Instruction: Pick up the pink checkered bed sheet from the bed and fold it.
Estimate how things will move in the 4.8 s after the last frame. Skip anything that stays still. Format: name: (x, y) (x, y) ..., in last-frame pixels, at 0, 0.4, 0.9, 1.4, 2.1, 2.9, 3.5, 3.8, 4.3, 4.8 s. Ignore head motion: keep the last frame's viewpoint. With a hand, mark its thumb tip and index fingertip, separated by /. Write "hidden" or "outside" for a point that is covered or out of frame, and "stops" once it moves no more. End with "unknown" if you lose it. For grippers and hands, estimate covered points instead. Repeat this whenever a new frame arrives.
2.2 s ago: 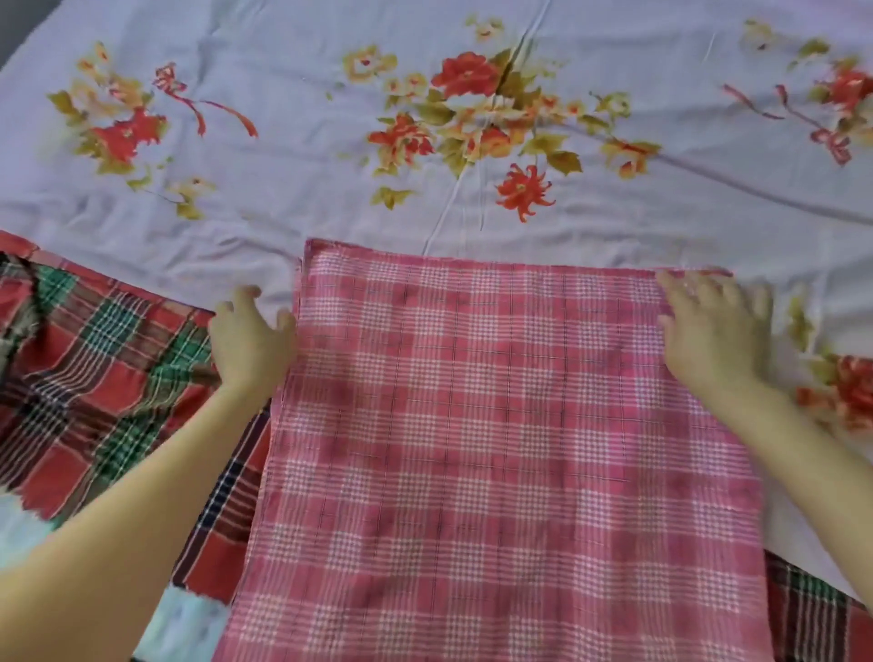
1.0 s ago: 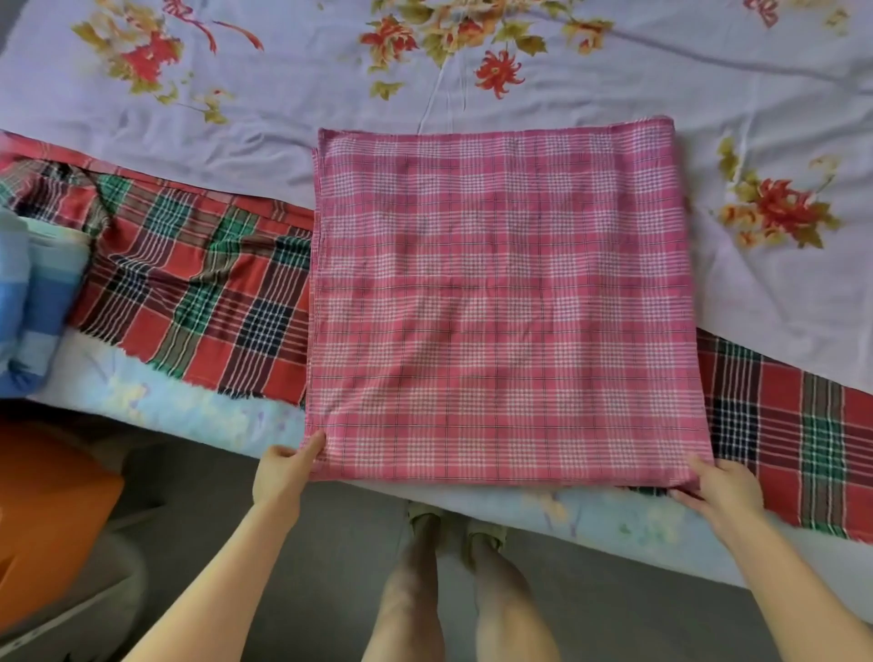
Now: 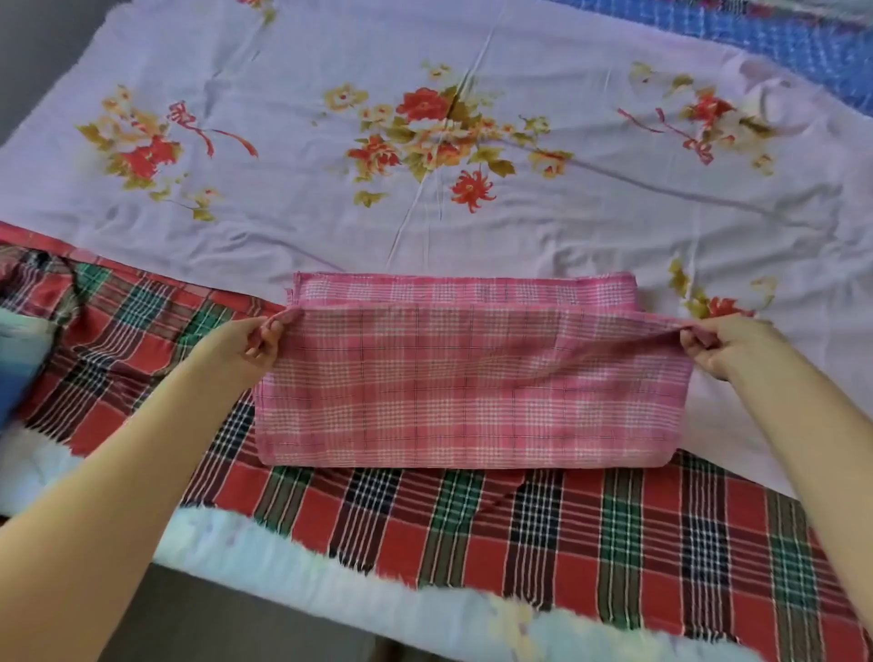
pink checkered bed sheet: (471, 382) (464, 364) (455, 381) (445, 372) (409, 348) (367, 341) (360, 350) (356, 372) (346, 429) (181, 373)
left hand: (274, 324)/(286, 319) (290, 280)/(295, 276) (472, 328)/(468, 302) (500, 379)/(494, 344) (421, 331)/(417, 341) (281, 367)/(306, 375) (271, 381)/(274, 402) (264, 430)/(285, 467) (231, 472)/(207, 458) outside
right hand: (688, 334)/(698, 318) (653, 280)/(669, 260) (540, 329)/(542, 309) (629, 392)/(633, 396) (426, 401)/(435, 337) (326, 352)/(348, 331) (358, 376)/(385, 373) (345, 405)/(367, 417) (352, 395)/(365, 394) (150, 349)/(196, 312)

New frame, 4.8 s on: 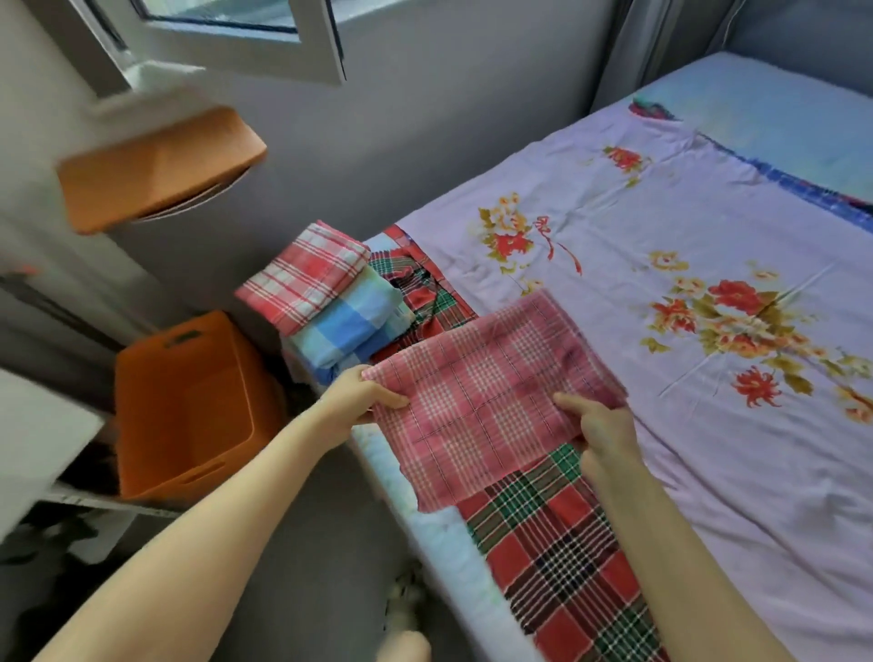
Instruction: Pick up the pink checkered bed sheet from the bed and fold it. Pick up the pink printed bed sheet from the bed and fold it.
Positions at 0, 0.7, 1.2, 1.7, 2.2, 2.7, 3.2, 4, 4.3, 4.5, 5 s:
pink checkered bed sheet: (488, 396) (350, 322) (346, 324) (346, 324) (346, 324) (346, 324) (346, 324) hidden hidden hidden hidden
pink floral printed bed sheet: (730, 334) (730, 334) (730, 334) (555, 215) (580, 229) (607, 164) (676, 168) (824, 360) outside outside outside
left hand: (407, 402)/(407, 378) (271, 288)/(269, 279) (347, 209)/(348, 211) (401, 218)/(398, 217) (425, 172)/(423, 171) (487, 154)/(482, 153) (537, 145)/(522, 150) (777, 215)/(742, 233) outside outside unknown
right hand: (545, 396)/(564, 383) (374, 281)/(389, 276) (414, 258)/(438, 269) (480, 301)/(507, 280) (481, 306)/(506, 287) (513, 149)/(515, 182) (533, 165)/(532, 159) outside unknown

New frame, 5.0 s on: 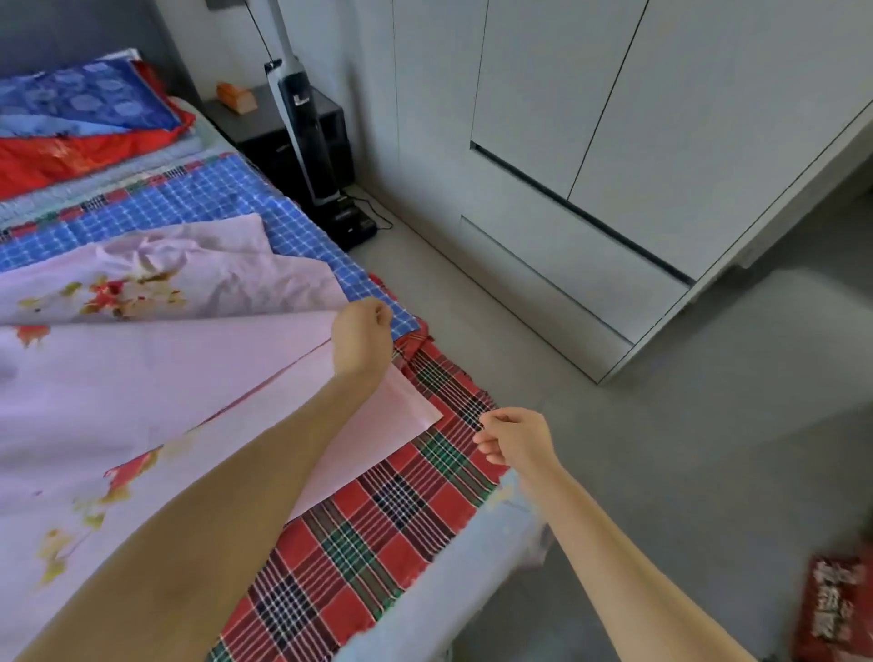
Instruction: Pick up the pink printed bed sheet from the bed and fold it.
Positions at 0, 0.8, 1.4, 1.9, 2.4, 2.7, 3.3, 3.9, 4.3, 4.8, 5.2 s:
pink floral printed bed sheet: (150, 389) (222, 387) (127, 420) outside outside outside outside outside outside (51, 424) (7, 507)
left hand: (368, 326)/(378, 332) (381, 389)/(385, 394) (273, 366)/(283, 373) outside unknown
right hand: (487, 423)/(479, 424) (429, 417)/(446, 415) (391, 377)/(378, 367) outside unknown

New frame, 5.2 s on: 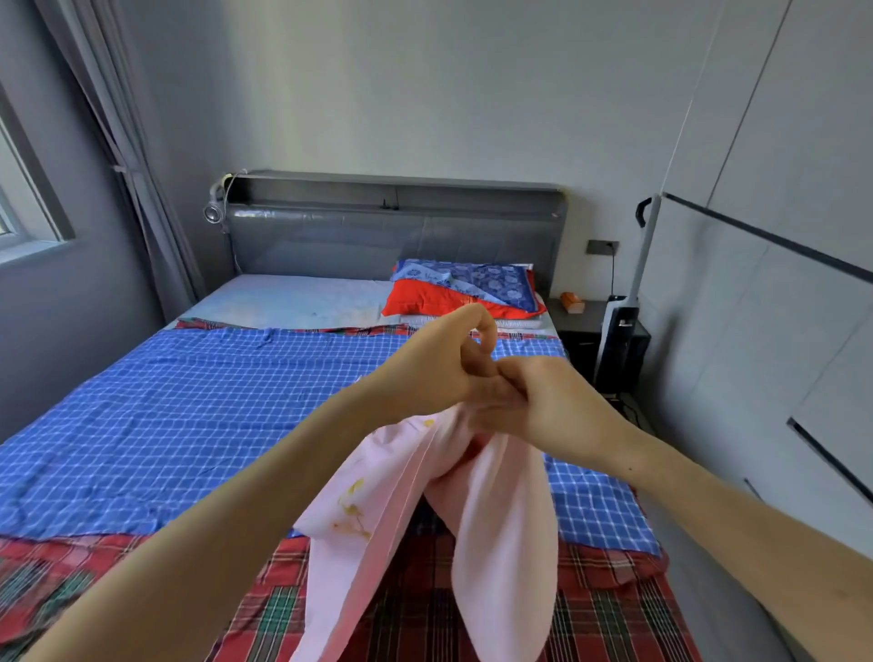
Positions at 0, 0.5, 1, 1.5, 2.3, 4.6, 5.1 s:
pink floral printed bed sheet: (430, 478) (434, 476) (420, 472) (438, 470) (383, 480) (231, 347) (243, 580)
left hand: (508, 391)/(487, 353) (424, 462)/(407, 467) (393, 439)/(391, 433) (433, 429)/(407, 437) (210, 431)/(205, 429) unknown
right hand: (464, 420)/(485, 412) (442, 311)/(485, 324) (437, 251)/(462, 268) (446, 262)/(463, 274) (492, 299)/(519, 323) (487, 373)/(472, 364) outside

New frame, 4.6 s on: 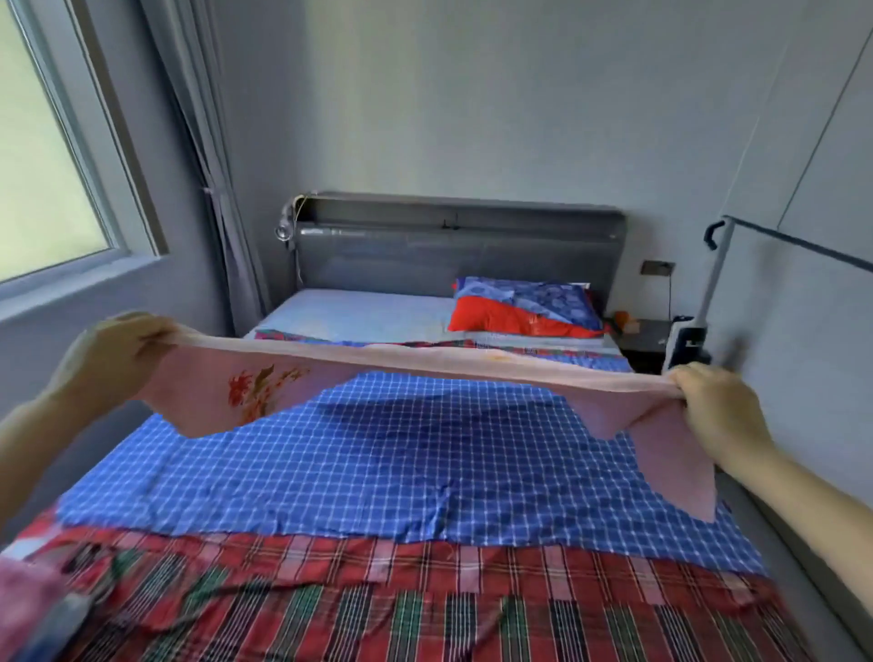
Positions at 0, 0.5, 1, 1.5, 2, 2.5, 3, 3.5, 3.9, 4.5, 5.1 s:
pink floral printed bed sheet: (423, 362) (428, 581) (421, 597) (499, 583) (556, 653) outside outside (572, 661) outside (575, 636) (545, 546)
right hand: (693, 393)/(678, 384) outside outside outside outside outside outside outside outside outside (592, 586)/(618, 588)

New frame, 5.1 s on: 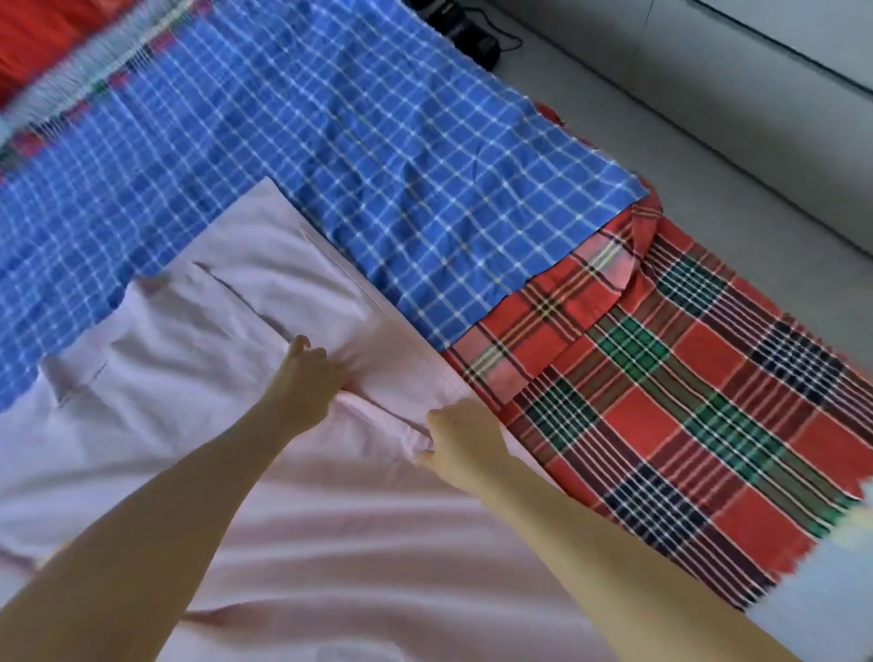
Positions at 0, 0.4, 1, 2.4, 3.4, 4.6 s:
pink floral printed bed sheet: (314, 471) (299, 438) (276, 403) (294, 337) outside outside
left hand: (327, 386)/(334, 389) (273, 285)/(289, 289) (232, 280)/(254, 273) (274, 191)/(263, 183) (552, 533)/(527, 593) outside
right hand: (416, 463)/(449, 445) (470, 354)/(468, 360) (392, 235)/(370, 196) (398, 253)/(371, 197) (709, 624)/(700, 587) outside

